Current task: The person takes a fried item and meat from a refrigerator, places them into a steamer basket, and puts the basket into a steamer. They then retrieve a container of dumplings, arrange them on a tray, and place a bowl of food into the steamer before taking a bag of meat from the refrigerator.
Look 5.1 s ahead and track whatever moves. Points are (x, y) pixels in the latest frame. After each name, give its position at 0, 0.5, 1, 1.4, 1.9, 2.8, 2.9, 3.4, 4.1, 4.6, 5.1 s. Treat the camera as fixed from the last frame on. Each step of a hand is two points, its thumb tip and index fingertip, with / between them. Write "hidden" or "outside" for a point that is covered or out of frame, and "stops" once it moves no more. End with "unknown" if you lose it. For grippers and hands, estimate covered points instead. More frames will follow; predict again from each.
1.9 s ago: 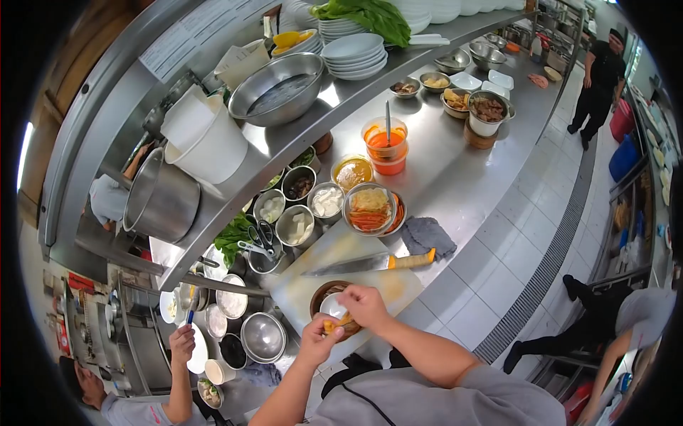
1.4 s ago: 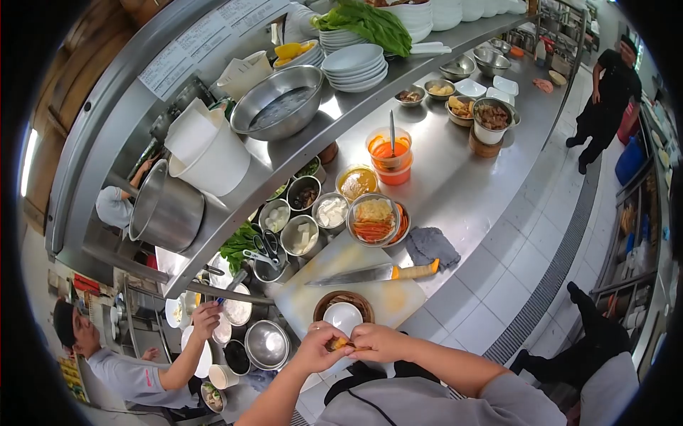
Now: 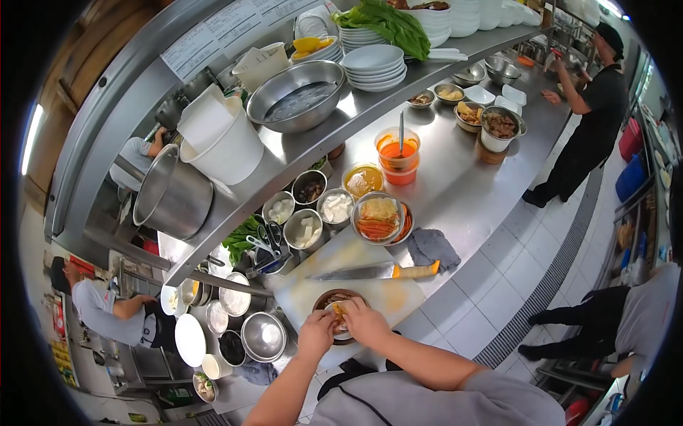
orange-stained plastic food wrapper: (336, 313) (337, 318) (336, 321) (330, 317) (326, 311) (332, 313) (333, 314) (345, 305) (328, 312) (328, 311) (319, 315)
left hand: (335, 321)/(335, 313) (328, 331)/(325, 322) (330, 318)/(328, 316) (323, 312)/(325, 309) (319, 307)/(320, 305) (330, 322)/(321, 309) (333, 327)/(324, 316) (333, 328)/(329, 321) (324, 319)/(317, 308) (328, 321)/(320, 307) (307, 316)/(306, 310)
right hand: (344, 315)/(347, 307) (350, 313)/(348, 306) (342, 321)/(339, 315) (336, 315)/(336, 307) (332, 311)/(338, 309) (341, 307)/(332, 295) (344, 306)/(334, 295) (347, 304)/(346, 302) (377, 222)/(381, 220) (376, 222)/(379, 218) (373, 208)/(371, 204)

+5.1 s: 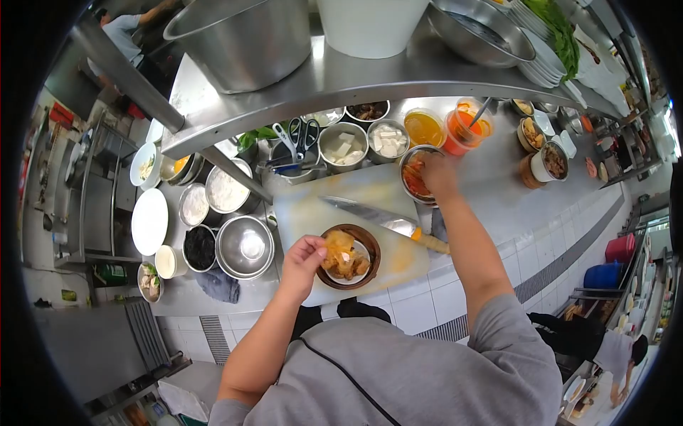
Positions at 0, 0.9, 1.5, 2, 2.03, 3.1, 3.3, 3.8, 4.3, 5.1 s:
bamboo steamer basket: (347, 257) (347, 257) (348, 262) (176, 301) (165, 298) (100, 249) (101, 220) (89, 163) (95, 126) (91, 98)
small white dish of meat: (348, 263) (348, 263) (372, 243) (204, 281) (193, 280) (110, 250) (110, 222) (95, 165) (99, 129) (93, 100)
orange-stained plastic food wrapper: (338, 251) (257, 284) (196, 396) (161, 408) (160, 404) hidden hidden hidden hidden hidden
left hand: (325, 248)/(324, 240) (245, 291)/(250, 272) (194, 400)/(190, 392) (168, 419)/(169, 417) (169, 418)/(169, 416) (102, 310)/(101, 309) (90, 266)/(90, 263) (81, 210)/(81, 207) (85, 109)/(85, 104) (90, 96)/(92, 96)
right hand: (427, 162)/(426, 157) (343, 264)/(343, 259) (373, 244)/(373, 232) (185, 272)/(190, 263) (173, 269)/(178, 260) (105, 238)/(109, 233) (107, 209)/(111, 204) (95, 155)/(99, 152) (102, 119)/(106, 117) (97, 92)/(100, 90)

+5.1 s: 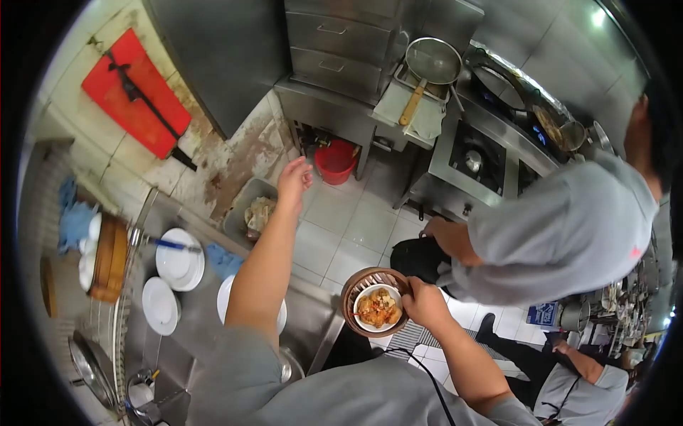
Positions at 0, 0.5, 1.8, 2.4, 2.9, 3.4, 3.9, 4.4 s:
bamboo steamer basket: (376, 301) (371, 212) (329, 92) hidden hidden hidden hidden hidden
small white dish of meat: (378, 308) (372, 217) (327, 91) hidden hidden hidden hidden hidden
steel steamer drawer: (332, 72) (332, 72) (303, 111) (332, 74) (332, 74) (332, 74) hidden hidden
yellow faucet handle: (155, 374) (155, 374) (155, 374) (155, 374) (155, 374) (155, 374) (144, 382) (139, 395)
left hand: (307, 161)/(306, 155) (331, 71)/(332, 72) (338, 128)/(320, 117) (384, 91)/(369, 77) (381, 180)/(369, 157) (185, 406)/(183, 402) (150, 384)/(147, 377) (159, 403)/(159, 404)
right hand: (407, 293)/(408, 282) (401, 218)/(403, 210) (360, 91)/(363, 96) (414, 300)/(415, 296) (437, 327)/(435, 322) (401, 389)/(400, 384) outside (151, 409)/(152, 410)

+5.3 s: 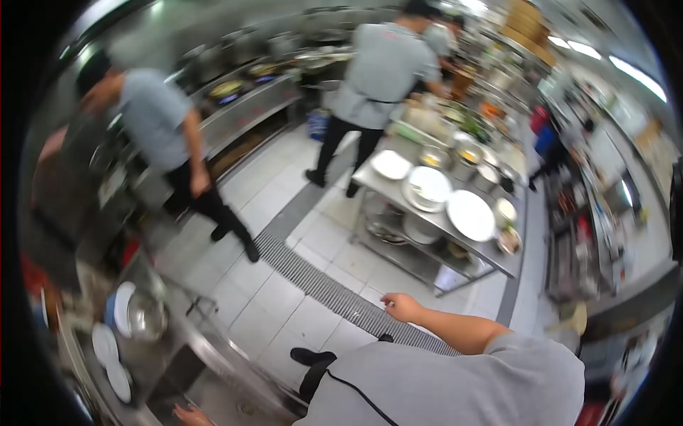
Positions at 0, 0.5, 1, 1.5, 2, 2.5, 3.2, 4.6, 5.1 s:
large white bowl: hidden hidden hidden hidden hidden hidden hidden (544, 150) (548, 168)
left hand: (186, 401)/(175, 398) (435, 267)/(439, 259) (537, 256)/(540, 250) (525, 234)/(522, 219) (539, 219)/(532, 209) (524, 198)/(515, 194) (497, 193)/(491, 193) (538, 95)/(539, 89) (524, 78)/(522, 73)
right hand: (387, 307)/(383, 299) (514, 335)/(514, 332) (487, 407)/(486, 408) (500, 387)/(499, 389) (573, 273)/(573, 273) (533, 195)/(532, 191) (497, 154)/(494, 147) (550, 157)/(548, 158) (553, 176)/(551, 174)

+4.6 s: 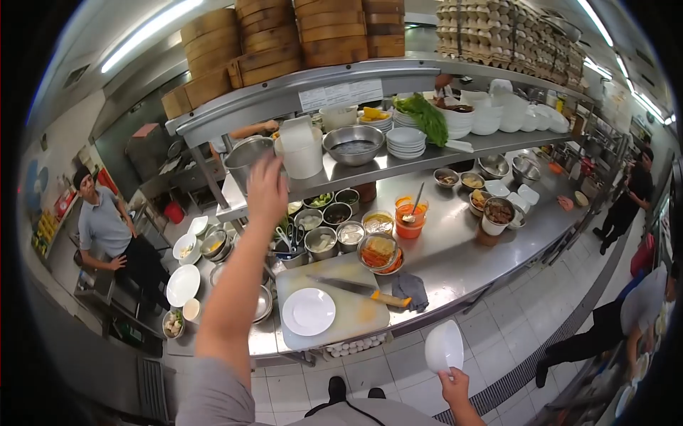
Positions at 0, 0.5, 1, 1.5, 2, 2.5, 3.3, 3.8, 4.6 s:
round white plate: (308, 311) (308, 311) (308, 311) (308, 311) (309, 311) (226, 363) (175, 351) (178, 339) (178, 339)
large white bowl: (444, 347) (455, 386) (451, 368) (349, 302) (311, 302) (229, 361) (174, 349) (176, 337) (174, 338)
white paper napkin: hidden (302, 131) (302, 178) (304, 312) hidden hidden hidden hidden hidden
steel bowl of meat and greens: (173, 323) (173, 323) (173, 323) (173, 323) (173, 323) (173, 323) (153, 310) (192, 257) (197, 254)
left hand: (281, 177)/(280, 158) (293, 136)/(295, 126) (284, 197)/(291, 190) (308, 325)/(304, 315) (290, 321)/(284, 318) (218, 373)/(211, 366) (168, 360)/(167, 359) (171, 351)/(169, 350) (170, 350)/(168, 349)
right hand: (440, 369)/(441, 369) (445, 410)/(445, 401) (442, 387)/(446, 388) (351, 327)/(354, 325) (319, 306)/(322, 286) (232, 350)/(231, 335) (163, 308)/(166, 310) (198, 263)/(199, 263) (202, 259)/(207, 259)

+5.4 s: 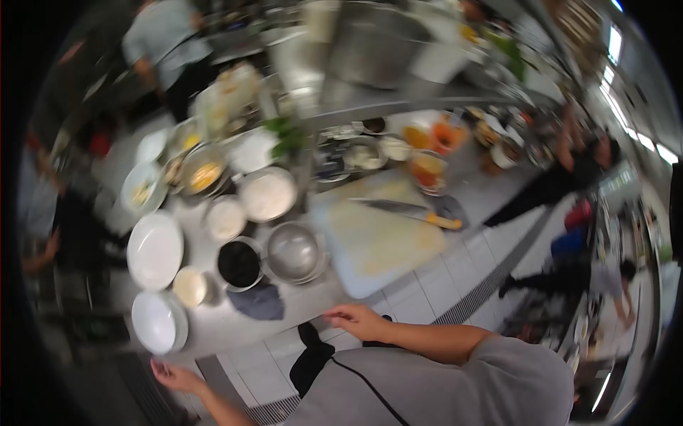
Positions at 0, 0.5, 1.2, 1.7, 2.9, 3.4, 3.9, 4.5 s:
left hand: (164, 359)/(153, 356) (460, 265)/(466, 252) (535, 226)/(535, 223) (512, 223)/(510, 223) (553, 207)/(551, 207) (562, 191)/(560, 191) (569, 187)/(567, 187) (572, 168)/(571, 167)
right hand: (335, 317)/(327, 311) (511, 288)/(508, 283) (487, 359)/(485, 363) (525, 303)/(524, 307) (585, 218)/(583, 219) (577, 245)/(575, 247) (586, 207)/(585, 208) (583, 218)/(582, 219)

